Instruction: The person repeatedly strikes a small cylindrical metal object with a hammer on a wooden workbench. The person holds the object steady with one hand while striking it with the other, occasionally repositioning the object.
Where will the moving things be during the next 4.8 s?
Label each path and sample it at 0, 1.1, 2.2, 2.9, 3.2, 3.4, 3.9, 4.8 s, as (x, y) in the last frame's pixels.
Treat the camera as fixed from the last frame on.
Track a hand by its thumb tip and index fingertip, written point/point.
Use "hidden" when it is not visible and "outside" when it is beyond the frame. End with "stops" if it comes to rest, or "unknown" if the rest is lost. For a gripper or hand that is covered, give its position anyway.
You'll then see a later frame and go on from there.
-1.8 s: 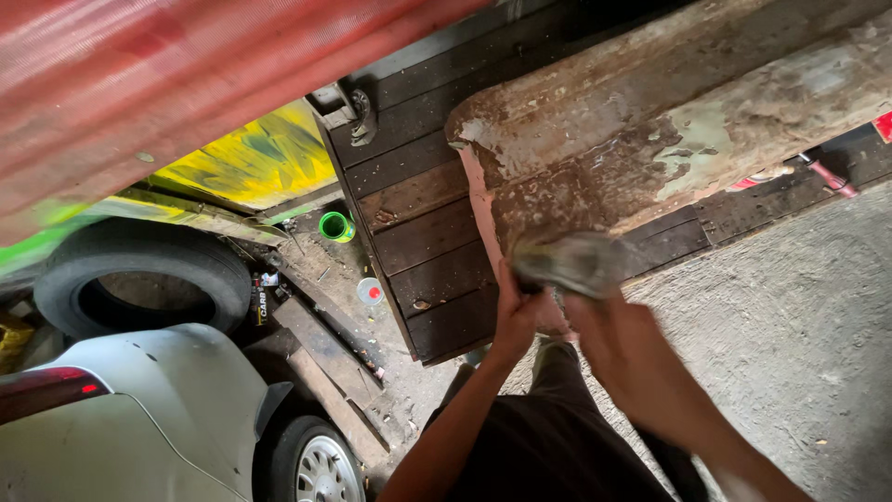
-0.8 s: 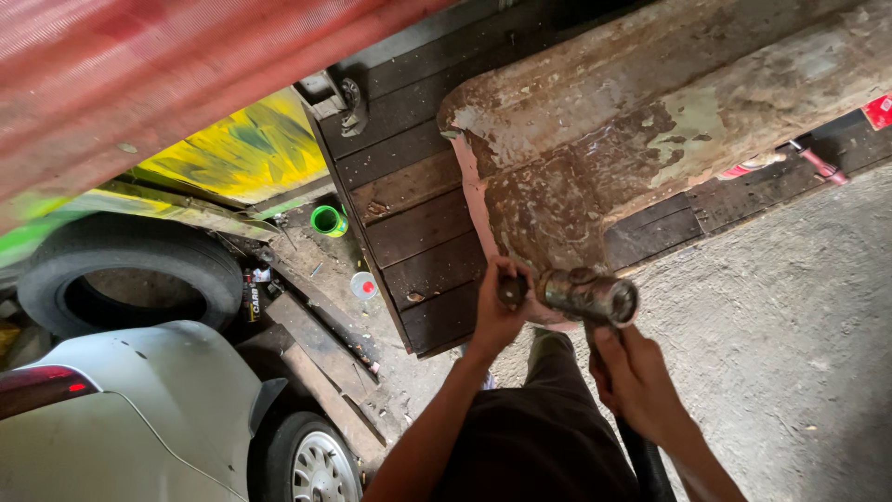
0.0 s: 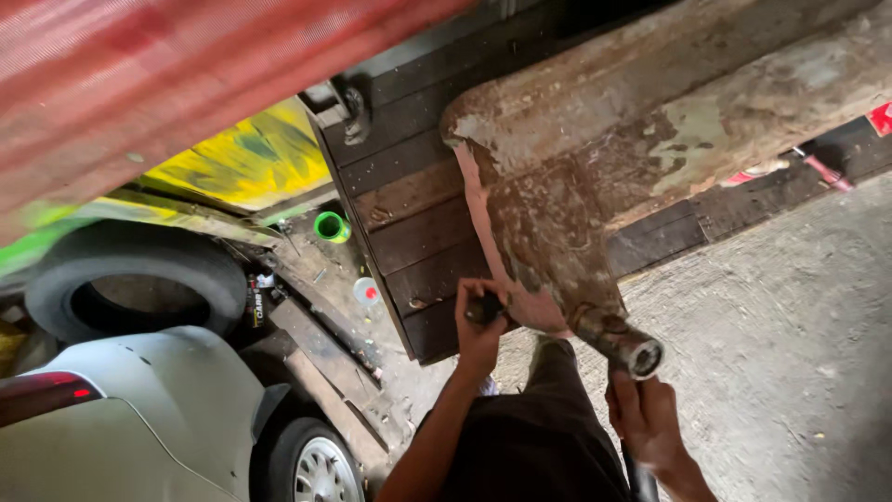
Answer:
steel-headed hammer with black handle: (622, 357) (626, 364) (627, 355) (729, 419) (605, 337) (614, 340) (624, 346) (602, 359)
chisel with black and yellow handle: (485, 307) (481, 292) (490, 285) (537, 292) (467, 301) (447, 301) (494, 289) (465, 318)
left hand: (508, 316)/(484, 298) (502, 298)/(480, 280) (515, 293)/(488, 275) (549, 292)/(548, 282) (481, 307)/(474, 289) (466, 311)/(456, 289) (515, 301)/(504, 284) (472, 297)/(475, 286)
right hand: (619, 374)/(614, 392) (620, 380)/(612, 394) (626, 367)/(611, 382) (683, 414)/(657, 419) (604, 352)/(601, 364) (614, 357)/(606, 367) (620, 364)/(612, 381) (600, 375)/(607, 362)

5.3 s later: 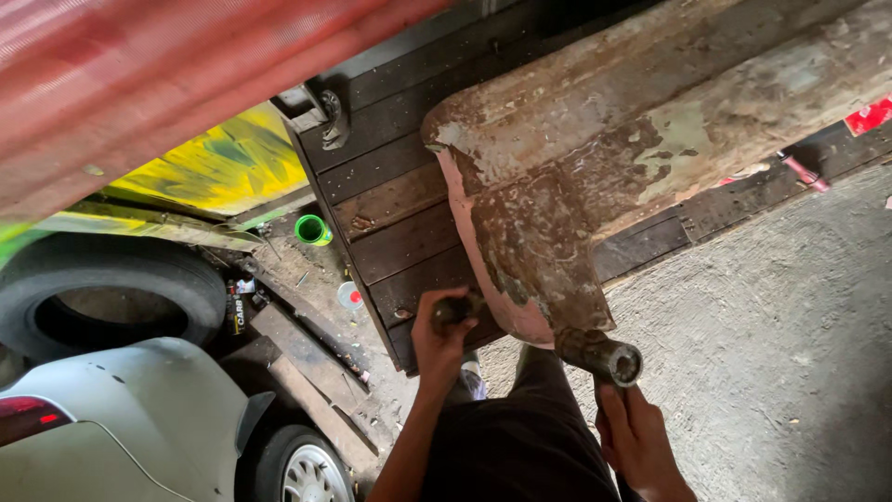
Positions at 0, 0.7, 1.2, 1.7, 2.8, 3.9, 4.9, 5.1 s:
steel-headed hammer with black handle: (606, 371) (603, 354) (598, 347) (598, 348) (487, 382) (511, 393) (488, 369) (465, 404)
chisel with black and yellow handle: (456, 310) (489, 307) (501, 303) (489, 298) (497, 299) (472, 300) (491, 296) (490, 303)
left hand: (474, 321)/(459, 296) (490, 304)/(496, 292) (504, 307)/(509, 289) (500, 299)/(505, 282) (510, 317)/(506, 285) (484, 310)/(482, 291) (485, 305)/(489, 280) (496, 312)/(496, 290)
right hand: (604, 390)/(599, 402) (606, 370)/(596, 388) (602, 361)/(588, 375) (601, 366)/(589, 374) (488, 415)/(492, 368) (521, 415)/(525, 376) (499, 404)/(501, 358) (469, 440)/(480, 369)

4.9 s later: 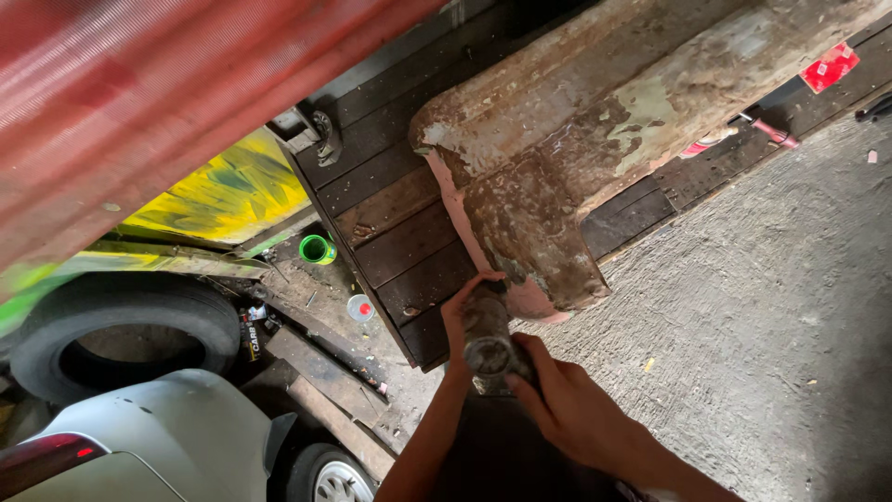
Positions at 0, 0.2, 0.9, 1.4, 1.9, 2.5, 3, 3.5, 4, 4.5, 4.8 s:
steel-headed hammer with black handle: (499, 351) (481, 383) (513, 344) (525, 319) (616, 318) (605, 316) (569, 303) (583, 295) (611, 308) (608, 307) (604, 308)
chisel with black and yellow handle: (495, 287) (495, 294) (487, 284) (491, 297) (473, 285) (486, 273) (500, 278) (494, 288) (478, 282) (478, 278) (485, 266)
left hand: (490, 296)/(491, 272) (502, 303)/(499, 282) (502, 294)/(502, 275) (505, 297)/(503, 277) (491, 297)/(479, 272) (501, 284)/(495, 264) (514, 286)/(508, 260) (506, 289)/(503, 270) (490, 290)/(481, 266) (495, 288)/(484, 267) (502, 276)/(492, 256)
right hand: (514, 382)/(511, 340) (488, 415)/(491, 350) (521, 368)/(537, 337) (531, 352)/(542, 341) (623, 336)/(604, 326) (612, 334)/(593, 327) (577, 323)/(563, 329) (583, 311)/(576, 301) (618, 322)/(602, 307) (618, 322)/(599, 317) (608, 321)/(593, 314)

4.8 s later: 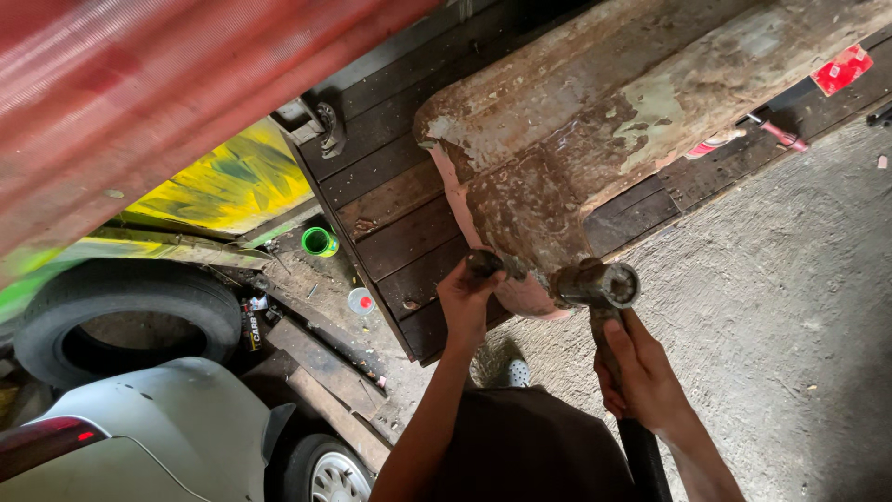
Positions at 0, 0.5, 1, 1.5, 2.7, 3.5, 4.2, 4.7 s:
steel-headed hammer with black handle: (604, 307) (557, 290) (611, 275) (610, 297) (618, 301) (657, 316) (619, 320) (606, 292)
chisel with black and yellow handle: (486, 262) (490, 275) (482, 284) (490, 271) (474, 281) (541, 265) (445, 276) (456, 257)
left hand: (503, 272)/(494, 252) (509, 280)/(506, 256) (498, 294)/(491, 273) (507, 281)/(497, 260) (492, 289)/(486, 272) (547, 277)/(550, 249) (465, 282)/(454, 269) (472, 248)/(453, 239)
right hand: (608, 320)/(593, 313) (567, 318)/(552, 297) (615, 291)/(600, 299) (617, 313)/(600, 323) (626, 322)/(610, 315) (658, 340)/(635, 337) (620, 337)/(604, 335) (598, 321)/(603, 290)

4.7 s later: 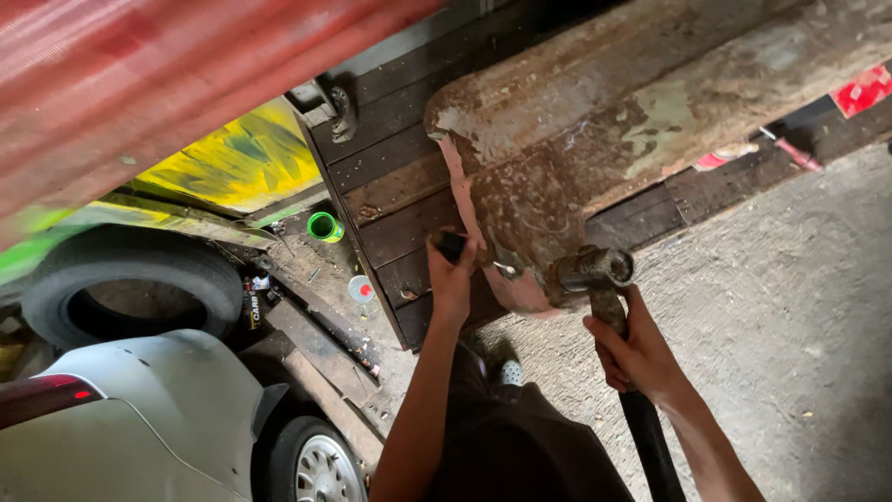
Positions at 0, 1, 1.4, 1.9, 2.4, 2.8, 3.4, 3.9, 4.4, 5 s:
steel-headed hammer with black handle: (602, 296) (501, 163) (479, 161) (499, 140) (528, 158) (507, 169) (501, 175) (506, 147) (490, 146) (483, 168)
chisel with black and yellow handle: (457, 250) (497, 248) (502, 250) (493, 256) (494, 249) (500, 244) (502, 254) (484, 249) (483, 241) (494, 238)
left hand: (473, 242)/(455, 232) (506, 255)/(497, 225) (510, 259)/(495, 223) (503, 257)/(491, 229) (505, 252)/(493, 228) (510, 247)/(496, 220) (509, 255)/(486, 221) (489, 249)/(463, 227) (490, 241)/(464, 223) (499, 237)/(478, 216)
right hand: (591, 323)/(599, 294) (491, 183)/(482, 165) (479, 182)/(483, 169) (501, 155)/(495, 136) (541, 188)/(510, 157) (528, 185)/(495, 161) (530, 180)/(503, 167) (526, 168)/(505, 146) (511, 167)/(481, 141) (512, 179)/(465, 156)

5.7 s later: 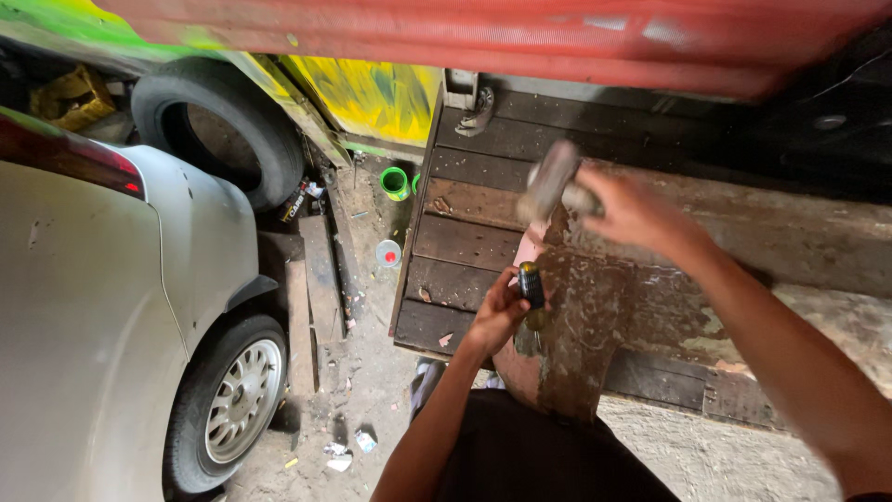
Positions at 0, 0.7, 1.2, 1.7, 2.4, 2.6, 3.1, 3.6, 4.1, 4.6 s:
steel-headed hammer with black handle: (576, 195) (600, 198) (584, 261) (612, 275) (582, 262) (576, 249) (588, 240) (591, 223) (613, 225) (610, 220)
left hand: (539, 301)/(535, 273) (537, 317)/(535, 290) (523, 309)/(527, 277) (521, 298)/(523, 272) (525, 299)/(530, 277) (533, 294)/(537, 279) (534, 296)/(542, 277) (533, 303)/(543, 283) (536, 304)/(549, 286) (541, 304)/(548, 282)
right hand: (579, 225)/(570, 187) (598, 227)/(595, 174) (574, 285)/(591, 248) (603, 302)/(615, 275) (592, 298)/(588, 255) (589, 280)/(586, 239) (597, 272)/(596, 229) (588, 253)/(587, 197) (611, 260)/(608, 212) (609, 250)/(617, 221)

